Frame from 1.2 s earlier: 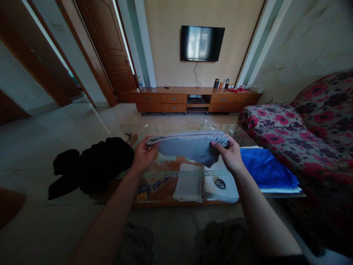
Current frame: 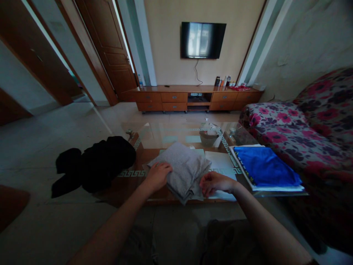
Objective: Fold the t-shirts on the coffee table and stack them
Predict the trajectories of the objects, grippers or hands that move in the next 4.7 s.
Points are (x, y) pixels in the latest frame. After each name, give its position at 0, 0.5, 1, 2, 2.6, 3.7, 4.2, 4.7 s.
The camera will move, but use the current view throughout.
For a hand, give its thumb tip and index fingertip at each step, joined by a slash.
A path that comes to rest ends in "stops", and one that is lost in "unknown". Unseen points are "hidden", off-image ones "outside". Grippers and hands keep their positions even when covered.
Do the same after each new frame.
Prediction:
left hand: (166, 177)/(175, 174) (183, 181)/(183, 183) (185, 181)/(186, 182) (184, 185)/(189, 176) (184, 188)/(190, 179) (187, 196)/(193, 193) (190, 189)/(191, 188) (191, 186)/(191, 188)
right hand: (202, 186)/(202, 186) (202, 185)/(200, 180) (193, 197)/(189, 185) (188, 178)/(188, 182) (191, 188)/(189, 190) (211, 168)/(207, 166) (205, 174)/(203, 172) (207, 173)/(202, 172)

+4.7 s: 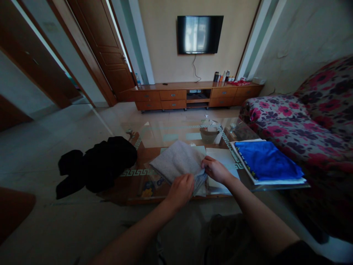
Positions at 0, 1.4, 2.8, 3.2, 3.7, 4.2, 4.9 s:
grey t-shirt: (180, 163) (185, 172) (184, 172) (187, 173) (189, 174) (182, 178) (248, 143)
left hand: (193, 183)/(193, 184) (184, 180)/(182, 165) (171, 164)/(171, 156) (180, 175)/(181, 164) (180, 175)/(178, 165) (159, 172)/(161, 175) (164, 176)/(163, 180)
right hand: (208, 169)/(203, 168) (189, 175)/(197, 162) (178, 188)/(176, 175) (198, 167)/(204, 158) (202, 164)/(206, 170) (204, 163)/(209, 164) (241, 119)/(251, 111)

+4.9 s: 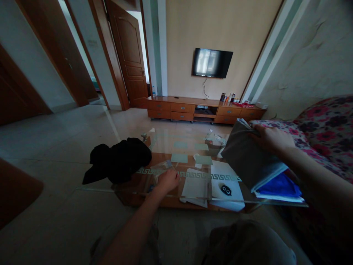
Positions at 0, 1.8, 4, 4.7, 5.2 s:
grey t-shirt: (253, 156) (267, 175) (274, 178) stops
black t-shirt with chest pocket: (117, 159) (117, 159) (197, 177) (200, 173) (193, 171)
left hand: (179, 175)/(176, 180) (178, 171)/(176, 174) (187, 160)/(192, 164) (190, 161)/(193, 159) unknown
right hand: (248, 136)/(256, 130) (278, 165)/(283, 167) (225, 157)/(213, 158) (212, 165)/(208, 165) (216, 162)/(206, 165)

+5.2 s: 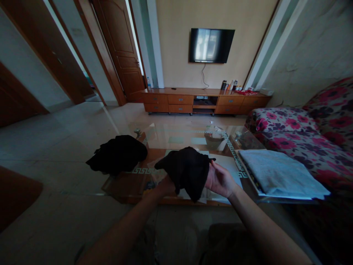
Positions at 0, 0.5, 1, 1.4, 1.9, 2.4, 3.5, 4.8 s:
black t-shirt with chest pocket: (188, 169) (188, 175) (189, 174) (189, 175) (191, 180) (192, 182) (169, 247) (187, 245)
right hand: (210, 161)/(198, 164) (201, 169)/(202, 159) (202, 165)/(205, 165) (199, 185)/(188, 174) (200, 172)/(200, 160) (206, 177)/(201, 159) (264, 185)/(265, 192) (255, 183)/(246, 182)

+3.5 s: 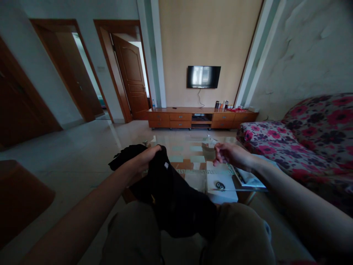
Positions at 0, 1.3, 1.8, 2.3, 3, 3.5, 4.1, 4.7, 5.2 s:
black t-shirt with chest pocket: (175, 199) (185, 182) (190, 176) (185, 176) (188, 177) (189, 178) (190, 176) (187, 178) (187, 179)
left hand: (164, 152)/(165, 157) (161, 158)/(160, 155) (160, 151)/(155, 154) (159, 141)/(158, 148) (157, 151)/(156, 151) (155, 148)/(155, 148) (149, 150)/(154, 149) (147, 150)/(148, 150) (144, 156)/(149, 151)
right hand: (216, 149)/(218, 154) (218, 155)/(217, 159) (219, 158)/(220, 152) (219, 147)/(219, 151) (222, 154)/(224, 151) (227, 155)/(228, 154) (228, 147)/(230, 145) (223, 151)/(224, 150) (230, 154)/(226, 150)

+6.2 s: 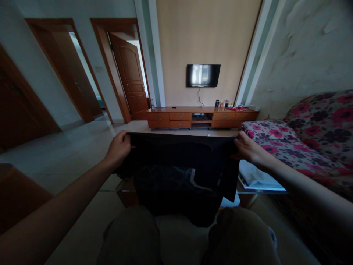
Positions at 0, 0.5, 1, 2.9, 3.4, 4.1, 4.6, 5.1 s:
black t-shirt with chest pocket: (181, 177) (182, 167) (182, 170) (187, 172) (188, 175) (188, 170) (188, 172) (188, 173)
left hand: (130, 136)/(135, 135) (109, 121)/(115, 119) (112, 118)/(115, 118) (171, 159)/(172, 158) (169, 163)/(170, 161) (175, 156)/(176, 155) (179, 150)/(180, 146) (176, 149)/(176, 146)
right hand: (233, 140)/(232, 140) (264, 123)/(270, 129) (257, 116)/(264, 123) unknown

